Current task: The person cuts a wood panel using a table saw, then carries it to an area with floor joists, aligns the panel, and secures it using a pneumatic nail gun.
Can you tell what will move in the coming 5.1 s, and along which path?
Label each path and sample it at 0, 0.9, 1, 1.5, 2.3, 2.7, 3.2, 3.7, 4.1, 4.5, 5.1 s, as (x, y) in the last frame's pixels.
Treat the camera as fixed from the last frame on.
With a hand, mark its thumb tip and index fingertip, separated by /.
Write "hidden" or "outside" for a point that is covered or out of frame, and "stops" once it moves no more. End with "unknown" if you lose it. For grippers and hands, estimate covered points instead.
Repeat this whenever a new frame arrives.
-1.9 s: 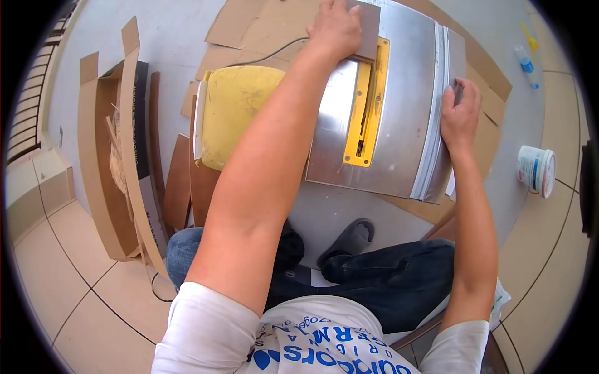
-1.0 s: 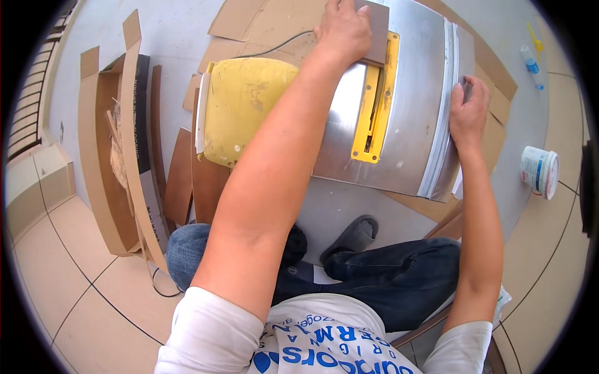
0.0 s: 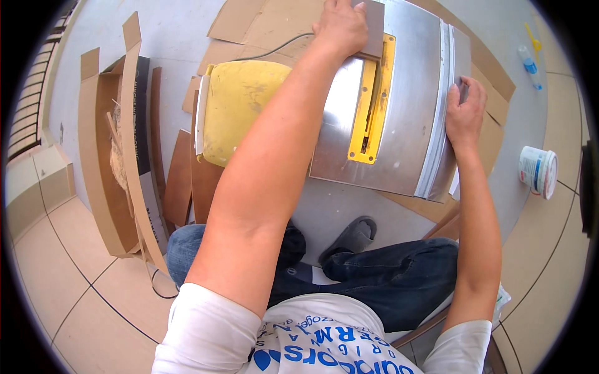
short brown wood piece: (367, 28) (368, 34) (368, 35) (368, 34) (369, 32) (369, 37) (369, 41) (368, 48) (368, 52) (368, 25) (371, 29)

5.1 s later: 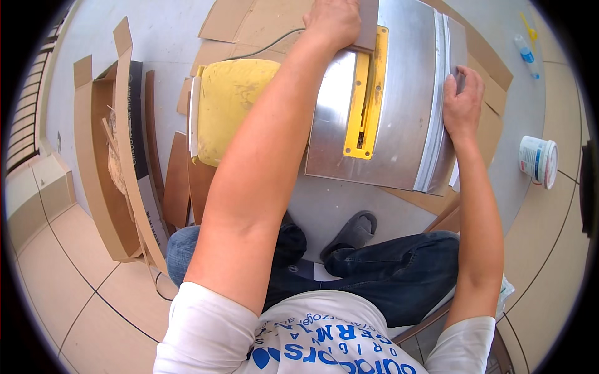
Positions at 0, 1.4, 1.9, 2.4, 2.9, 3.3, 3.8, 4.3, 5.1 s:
short brown wood piece: (362, 22) (359, 33) (358, 38) (356, 47) (355, 58) (355, 64) (354, 73) (352, 80) (353, 88)
left hand: outside (349, 8)/outside (347, 16)/outside (349, 25)/(329, 6) (350, 35)/(331, 15) (349, 43)/(330, 21) (349, 51)/(328, 28) (348, 58)/(328, 34) (348, 65)/(326, 42)

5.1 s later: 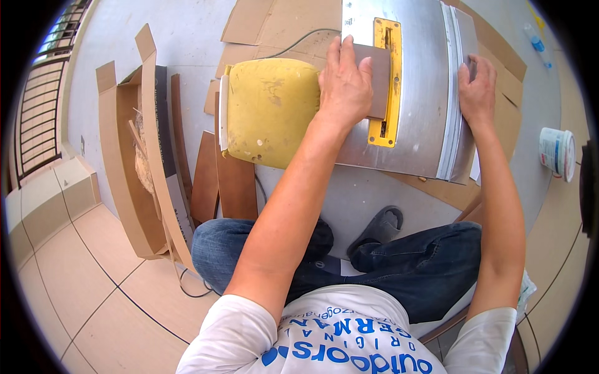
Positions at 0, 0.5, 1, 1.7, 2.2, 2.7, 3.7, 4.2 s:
short brown wood piece: (373, 81) (373, 83) (370, 84) (368, 74) (170, 124) (278, 194) hidden hidden
long brown wood panel: (236, 178) (236, 178) (236, 178) (236, 178) (236, 178) (236, 178) (259, 115) (166, 114)
left hand: (367, 60)/(345, 40) (367, 63)/(345, 40) (362, 62)/(341, 41) (363, 52)/(344, 31) (160, 109)/(157, 93) (269, 184)/(262, 174) (132, 252)/(112, 251) (100, 252)/(85, 214)

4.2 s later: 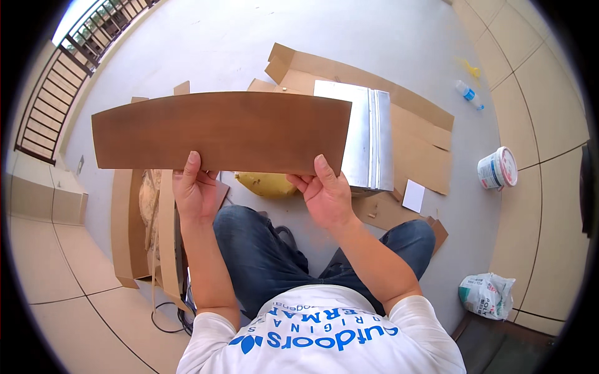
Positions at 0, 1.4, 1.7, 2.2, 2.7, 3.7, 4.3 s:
long brown wood panel: (223, 131) (269, 100) (270, 103) stops
left hand: (189, 154)/(189, 135) (303, 105)/(301, 103) (304, 108)/(302, 105) stops
right hand: (319, 155)/(302, 143) (384, 141)/(399, 141) stops

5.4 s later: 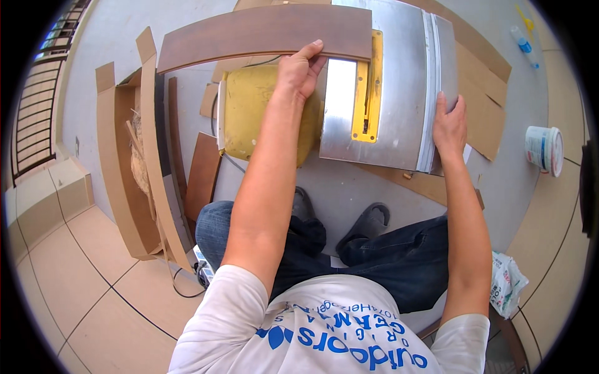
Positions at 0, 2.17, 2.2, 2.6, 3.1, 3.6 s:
long brown wood panel: (268, 31) (264, 51) (264, 51) (264, 55) (262, 59) (262, 63)
left hand: (318, 42)/(313, 40) (317, 65)/(311, 57) (318, 65)/(311, 58) (317, 67)/(313, 64) (317, 72)/(313, 69) (317, 80)/(313, 72)

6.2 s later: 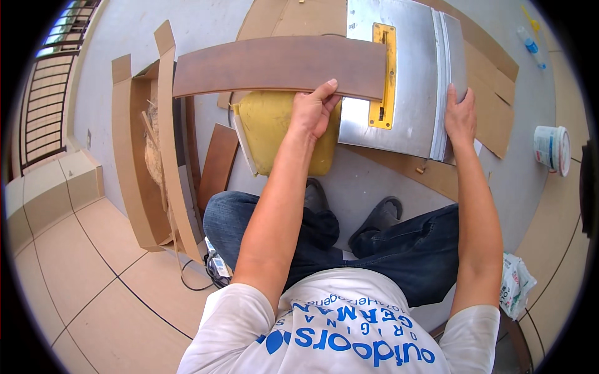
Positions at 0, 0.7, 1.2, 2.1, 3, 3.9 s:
long brown wood panel: (282, 64) (282, 67) (282, 69) (276, 72) (280, 70) (276, 24)
right hand: (451, 86)/(468, 90) (451, 85)/(469, 90) (451, 85)/(468, 90) (452, 86)/(468, 90) (451, 86)/(467, 90) outside

